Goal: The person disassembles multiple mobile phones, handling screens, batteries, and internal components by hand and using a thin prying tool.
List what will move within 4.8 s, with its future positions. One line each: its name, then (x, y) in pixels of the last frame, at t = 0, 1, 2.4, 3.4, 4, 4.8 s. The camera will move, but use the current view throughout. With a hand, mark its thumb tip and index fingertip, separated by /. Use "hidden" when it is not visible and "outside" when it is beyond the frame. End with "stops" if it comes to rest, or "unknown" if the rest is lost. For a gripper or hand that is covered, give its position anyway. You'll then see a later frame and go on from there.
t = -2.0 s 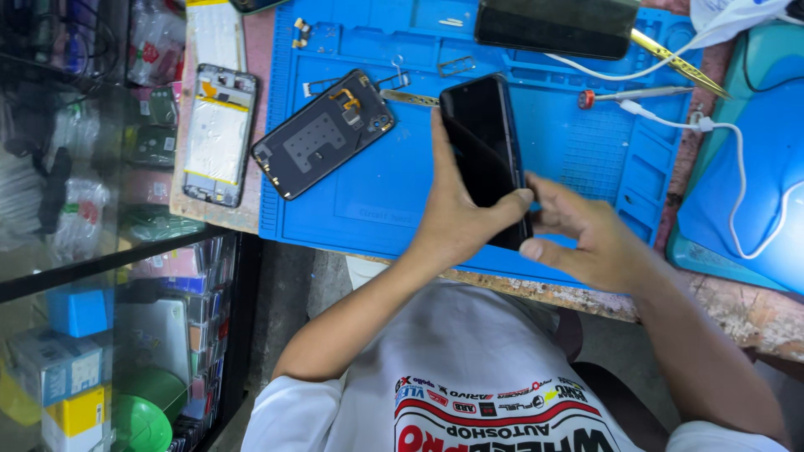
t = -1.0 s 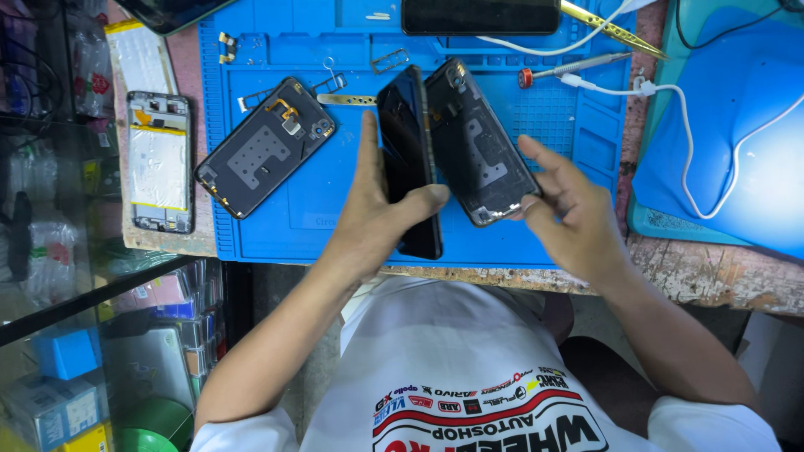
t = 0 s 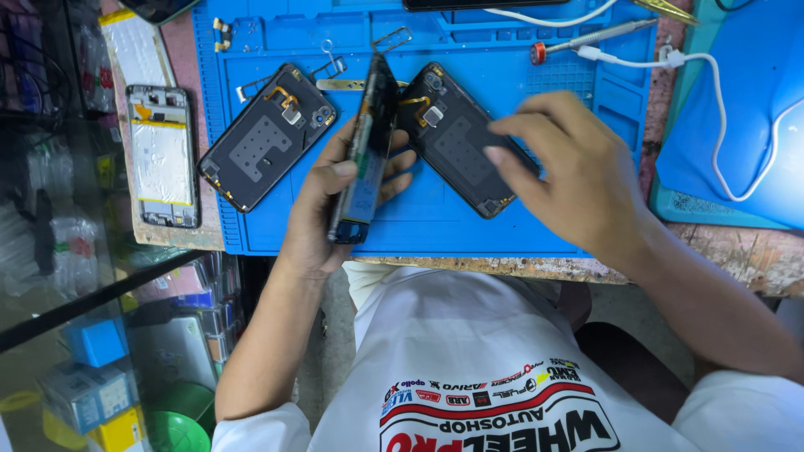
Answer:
black phone body with screen and white battery: (366, 151) (361, 157) (372, 165) (296, 121) (291, 109) (288, 118)
black phone back cover with orange flex cable: (462, 139) (462, 139) (462, 139) (451, 145) (482, 167) (486, 182)
left hand: (345, 167)/(373, 111) (321, 159)/(390, 127) (341, 190)/(386, 129) (331, 174)/(267, 99) (311, 159)/(254, 73) (423, 205)/(413, 151)
right hand: (493, 155)/(501, 130) (403, 131)/(414, 122) (411, 141)/(417, 131) (470, 205)/(494, 126) (520, 216)/(527, 120) (521, 228)/(522, 158)

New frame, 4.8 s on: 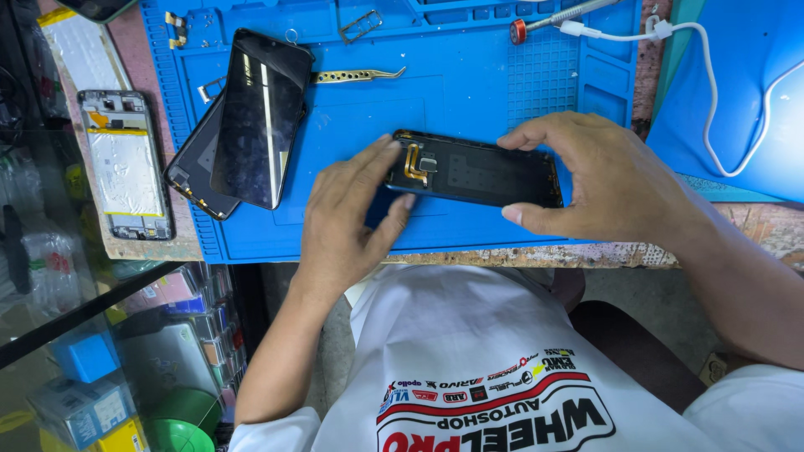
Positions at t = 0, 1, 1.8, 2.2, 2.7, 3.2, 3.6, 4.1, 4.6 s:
black phone back cover with orange flex cable: (474, 172) (474, 167) (477, 172) (480, 169) (473, 180) (462, 175) (463, 176) (460, 178) (455, 207)
left hand: (410, 199)/(396, 144) (395, 213)/(398, 154) (459, 167)/(423, 146) (451, 156)/(419, 139) (435, 219)/(402, 146) (426, 214)/(372, 140) (426, 214)/(374, 140) (423, 215)/(372, 140) (416, 215)/(381, 154)
right hand: (512, 217)/(510, 144) (503, 220)/(518, 156) (505, 194)/(502, 192) (493, 197)/(501, 175) (502, 219)/(516, 169) (463, 148)/(465, 138) (458, 148)/(460, 139) (455, 152)/(460, 145) (504, 232)/(491, 140)

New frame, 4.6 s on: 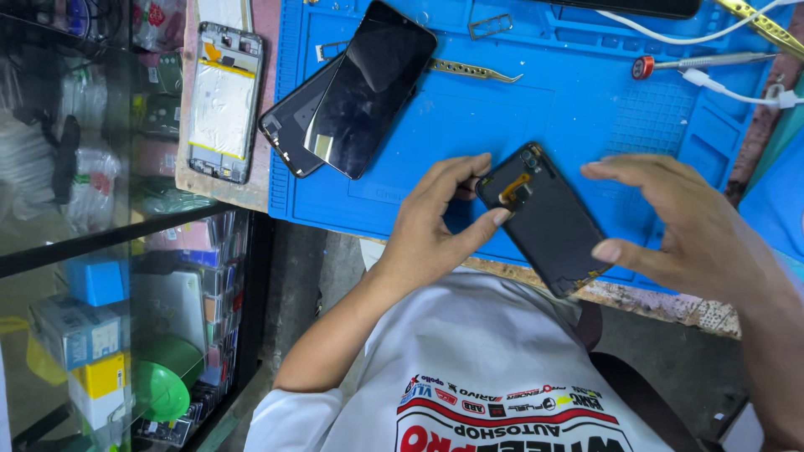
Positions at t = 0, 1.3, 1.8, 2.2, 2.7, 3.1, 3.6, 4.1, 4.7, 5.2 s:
black phone body with screen and white battery: (371, 89) (371, 89) (371, 89) (371, 89) (371, 89) (371, 89) (371, 89) (379, 64) (403, 179) (606, 186)
black phone back cover with orange flex cable: (545, 220) (532, 136) (526, 137) (543, 132) (548, 118) (533, 122) stops
left hand: (504, 219)/(486, 153) (512, 142)/(523, 80) (563, 185)/(568, 96) (570, 178)/(577, 98) (559, 181)/(570, 78) (525, 173)/(518, 76) (424, 118)/(372, 42) (401, 114)/(343, 36) (354, 182)/(428, 161) (508, 242)/(523, 190)
right hand: (586, 255)/(593, 166) (580, 229)/(616, 193) (560, 231)/(599, 187) (579, 256)/(604, 208) (665, 316)/(682, 258) (612, 315)/(628, 258) (591, 268)/(634, 222) (568, 250)/(593, 211) (575, 255)/(597, 224) (628, 238)/(628, 207)

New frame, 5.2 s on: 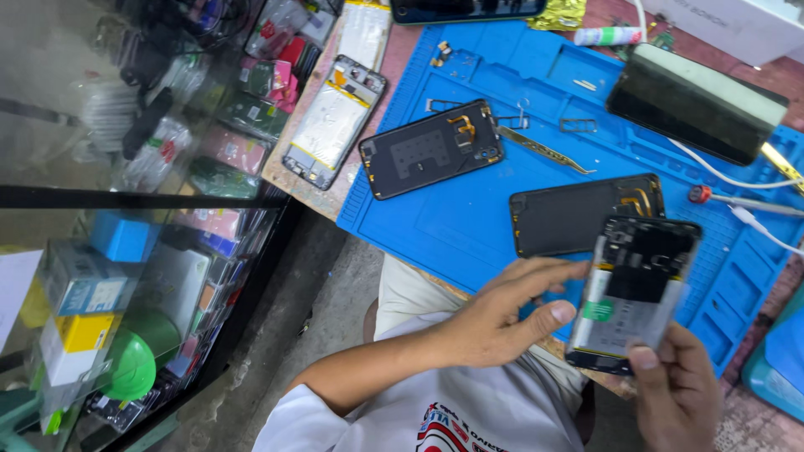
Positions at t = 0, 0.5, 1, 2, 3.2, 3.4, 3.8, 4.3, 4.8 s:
black phone body with screen and white battery: (632, 296) (659, 283) (657, 297) (641, 311) (688, 310) (686, 317) (674, 319) (689, 327) (687, 326)
black phone back cover with orange flex cable: (584, 215) (584, 215) (584, 215) (568, 221) (551, 205) stops
left hand: (561, 312)/(578, 274) (566, 443)/(605, 431) outside (534, 266)/(542, 188) (624, 299)/(665, 250) (621, 299)/(646, 264) (613, 299)/(630, 266) (616, 311)/(627, 283) (624, 300)/(650, 257)
right hand: (642, 348)/(645, 321) (667, 337)/(666, 315) (664, 353)/(669, 321) (672, 361)/(662, 326) (706, 328)/(676, 305) (703, 328)/(675, 304) (685, 326)/(652, 310) (713, 341)/(699, 331) (672, 326)/(659, 323)

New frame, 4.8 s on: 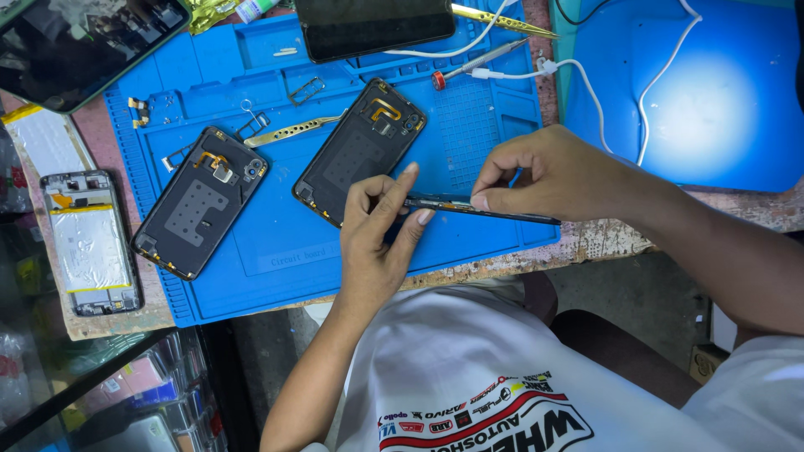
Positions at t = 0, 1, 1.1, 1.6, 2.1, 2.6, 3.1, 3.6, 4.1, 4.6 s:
black phone body with screen and white battery: (475, 208) (476, 210) (476, 207) (477, 204) (479, 203) (463, 202) (486, 201) (411, 169) (373, 160) (379, 152)
black phone back cover with orange flex cable: (359, 153) (359, 153) (359, 153) (359, 153) (359, 153) (359, 153) (360, 160) (200, 181) (166, 179) (166, 179)
left hand: (431, 216)/(415, 169) (429, 217)/(413, 170) (429, 216)/(412, 169) (428, 218)/(409, 170) (429, 219)/(410, 171) (428, 222)/(404, 170) (351, 230)/(274, 166) (227, 231)/(91, 219) (307, 238)/(233, 191) (350, 235)/(286, 169)
right hand: (482, 206)/(479, 205) (480, 211)/(483, 206) (480, 207)/(479, 207) (478, 208)/(479, 207) (479, 207)/(484, 209) (478, 233)/(471, 195) (508, 234)/(510, 213) (429, 194)/(407, 186) (416, 193)/(382, 181) outside

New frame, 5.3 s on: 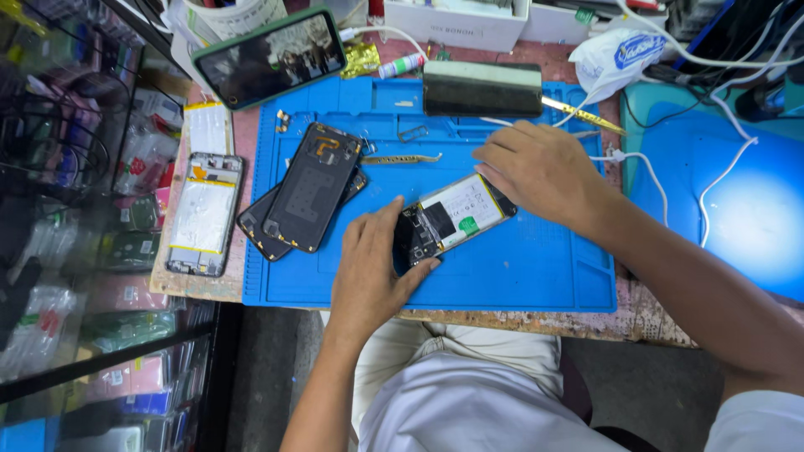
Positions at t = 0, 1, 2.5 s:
left hand: (434, 266)/(395, 200) (434, 88)/(452, 60) (357, 273)/(350, 271)
right hand: (483, 176)/(483, 162) (598, 260)/(607, 246) (459, 263)/(445, 251)

